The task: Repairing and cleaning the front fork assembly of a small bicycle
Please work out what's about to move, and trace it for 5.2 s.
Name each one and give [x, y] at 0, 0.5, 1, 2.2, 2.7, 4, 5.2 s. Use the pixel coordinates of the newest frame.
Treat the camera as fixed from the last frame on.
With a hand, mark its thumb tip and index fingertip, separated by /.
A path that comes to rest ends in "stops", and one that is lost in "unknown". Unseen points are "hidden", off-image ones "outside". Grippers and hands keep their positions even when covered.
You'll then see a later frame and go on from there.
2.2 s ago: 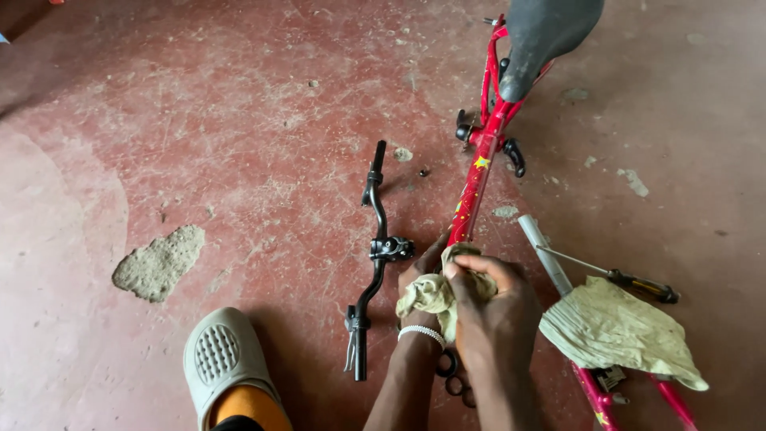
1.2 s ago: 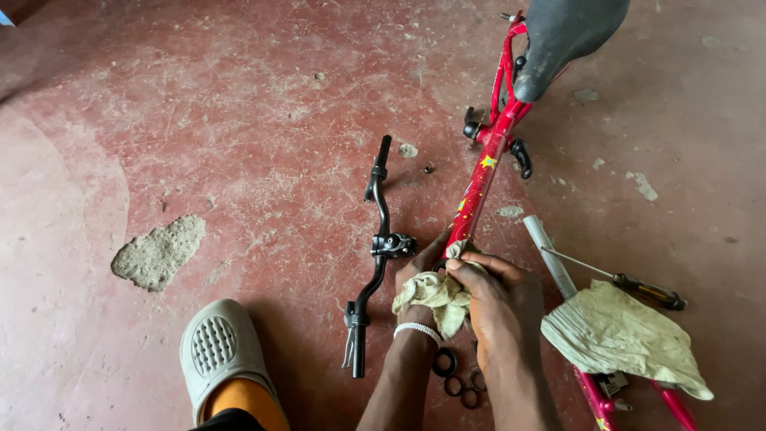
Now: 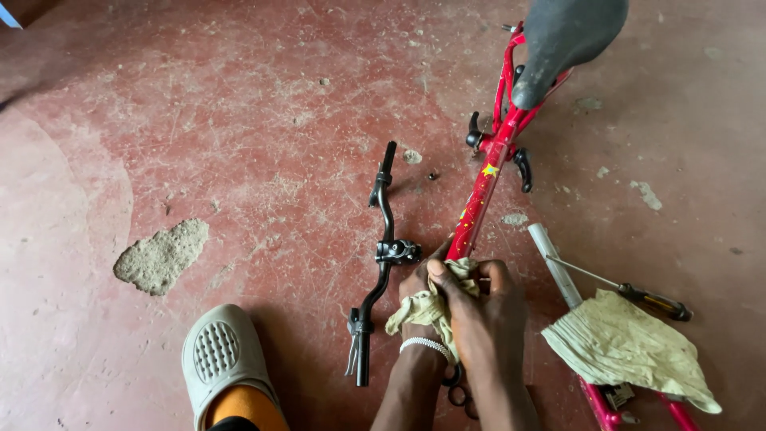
small red bicycle frame with saddle and rear wheel: [497, 153] [492, 147] [495, 152] [498, 140] [507, 127] [497, 134] [499, 142]
crumpled stained beige rag: [431, 305] [422, 296] [428, 305] [476, 320] [472, 300] [455, 287] [461, 287]
left hand: [448, 277]/[448, 241] [417, 271]/[418, 246] [442, 267]/[445, 238] [459, 274]/[468, 249] [426, 262]/[426, 263] [432, 257]/[438, 234] [436, 267]/[445, 225]
right hand: [436, 262]/[463, 281] [447, 263]/[457, 267] [430, 258]/[485, 254] [441, 268]/[434, 270] [422, 244]/[421, 240] [406, 252]/[420, 239] [456, 230]/[454, 220]

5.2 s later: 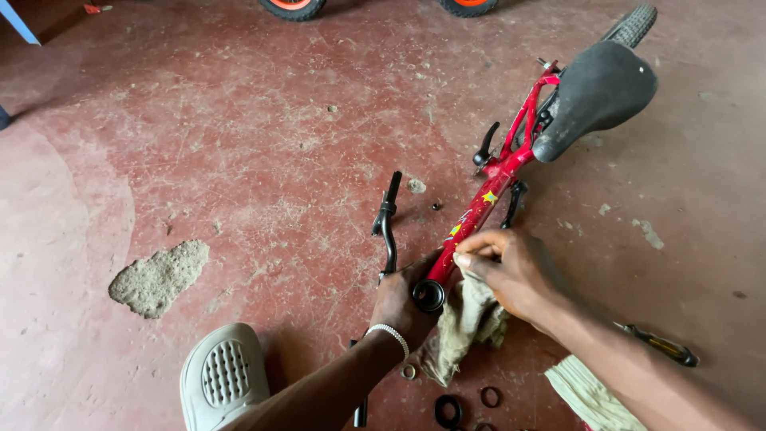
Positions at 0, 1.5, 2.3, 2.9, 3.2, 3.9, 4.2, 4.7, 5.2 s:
small red bicycle frame with saddle and rear wheel: [504, 177] [496, 162] [499, 160] [488, 160] [492, 164] [495, 167] stops
crumpled stained beige rag: [464, 321] [465, 311] [465, 319] [453, 317] [433, 332] [449, 322] [444, 330] [426, 341] [445, 343]
left hand: [439, 300]/[449, 257] [432, 268]/[433, 268] [437, 275]/[439, 260] [441, 264]/[441, 252] [434, 273]/[437, 269] [443, 281]/[448, 275] [442, 283]/[448, 278] [433, 275]/[446, 264] [440, 283]/[450, 266]
right hand: [459, 262]/[458, 252] [418, 254]/[419, 243] [422, 283]/[435, 259] [420, 262]/[417, 256] [415, 264]/[410, 264] [416, 287]/[421, 290] [415, 292]/[425, 294] [424, 306]/[411, 287] [448, 304]/[425, 287]

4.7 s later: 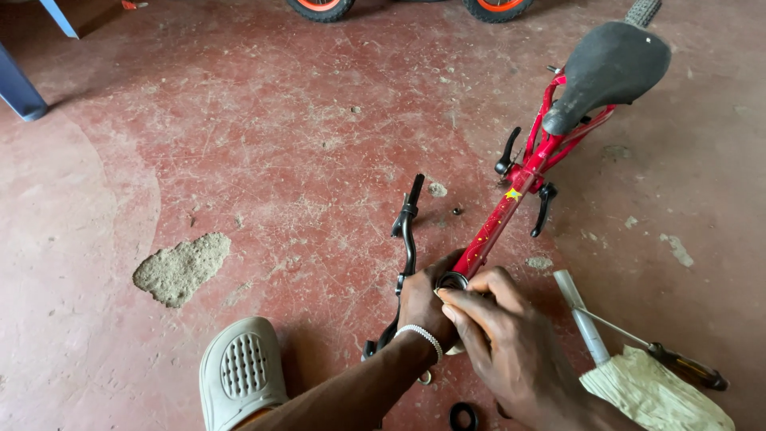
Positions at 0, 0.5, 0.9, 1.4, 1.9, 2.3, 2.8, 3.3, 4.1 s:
small red bicycle frame with saddle and rear wheel: [524, 178] [530, 177] [538, 177] [541, 181] [557, 188] [555, 189] [573, 189] [572, 175] [625, 173]
crumpled stained beige rag: [455, 346] [474, 349] [482, 344] [470, 367] [505, 349] [489, 344] [482, 349] [490, 360] [579, 379]
left hand: [459, 280]/[473, 270] [466, 288]/[477, 272] [466, 291]/[480, 270] [453, 296]/[472, 258] [465, 303]/[473, 295] [472, 300]/[476, 295] [475, 313]/[488, 290] [472, 299]/[479, 254] [516, 278]/[510, 226]
right hand: [454, 310]/[440, 291] [477, 310]/[454, 292] [471, 299]/[465, 296] [464, 302]/[473, 300] [461, 290]/[459, 291] [447, 304]/[451, 290] [461, 327]/[469, 291] [467, 305]/[495, 296] [585, 376]/[605, 343]

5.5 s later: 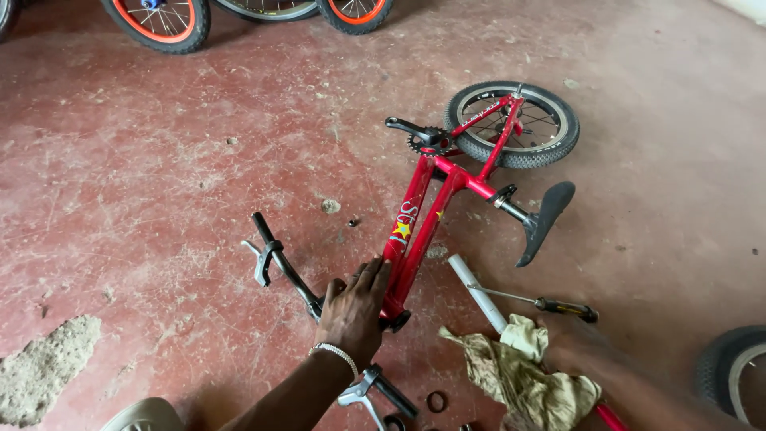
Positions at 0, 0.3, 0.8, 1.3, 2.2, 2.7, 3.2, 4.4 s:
crumpled stained beige rag: [524, 381] [530, 370] [554, 357] [504, 279] outside hidden hidden hidden
pale greenish ribbed cloth: [524, 338] [520, 311] [385, 280] hidden hidden hidden hidden hidden
red bicycle fork with silver steerer tube: [494, 318] [494, 318] [494, 318] [494, 318] outside [546, 407] [514, 362] outside
left hand: [385, 318]/[388, 260] [418, 334]/[425, 285] [346, 263]/[352, 261] [450, 319]/[444, 325] outside unknown
right hand: [545, 365]/[533, 326] [524, 338]/[525, 300] [537, 319]/[528, 306] [503, 248]/[521, 247] outside/[577, 424] unknown

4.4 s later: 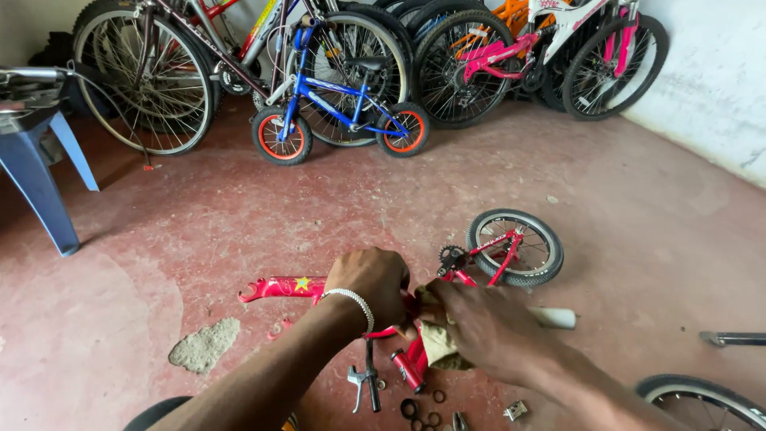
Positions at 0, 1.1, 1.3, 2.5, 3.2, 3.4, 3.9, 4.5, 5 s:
crumpled stained beige rag: [440, 335] [517, 276] [527, 329] [477, 290] [468, 279] [461, 287] [462, 301] [463, 305] [464, 326]
red bicycle fork with silver steerer tube: [409, 309] [442, 281] [434, 263] [430, 263] [438, 258] [445, 265] [450, 262] [436, 277] [426, 291]
left hand: [408, 333]/[396, 307] [443, 307]/[438, 274] [438, 285]/[434, 265] [436, 280]/[436, 258] [435, 265]/[444, 249] [438, 270]/[456, 249] [448, 269]/[425, 252] [429, 281]/[435, 276] [423, 302]/[427, 303]
right hand: [440, 316]/[434, 305] [494, 213]/[514, 247] [469, 271]/[498, 292] [488, 260]/[479, 249] [445, 251]/[449, 236] [441, 251]/[471, 242] [449, 245]/[449, 258] [435, 273]/[438, 275] [435, 296]/[429, 291]

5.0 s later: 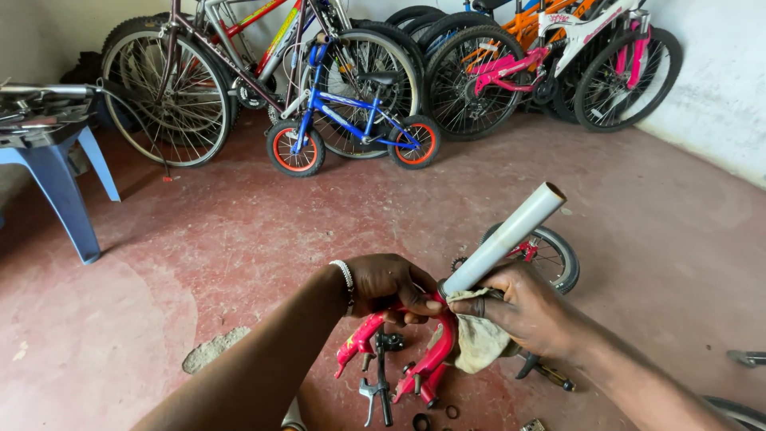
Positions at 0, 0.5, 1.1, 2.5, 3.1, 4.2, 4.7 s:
crumpled stained beige rag: [479, 339] [474, 344] [481, 303] [481, 327] [486, 343] [488, 348] [493, 327]
red bicycle fork with silver steerer tube: [439, 303] [429, 316] [447, 272] [456, 282] [454, 298] [446, 308] [458, 279]
left hand: [436, 314]/[440, 315] [422, 329]/[420, 327] [441, 283]/[451, 279] [462, 297]/[451, 298] [454, 327]/[447, 317] [451, 356]/[424, 325] [470, 309]/[474, 274]
right hand: [449, 308]/[442, 303] [470, 314]/[441, 315] [472, 270]/[475, 259] [465, 277]/[456, 265] [447, 293]/[453, 281] [453, 305]/[443, 290] [459, 274]/[453, 267]

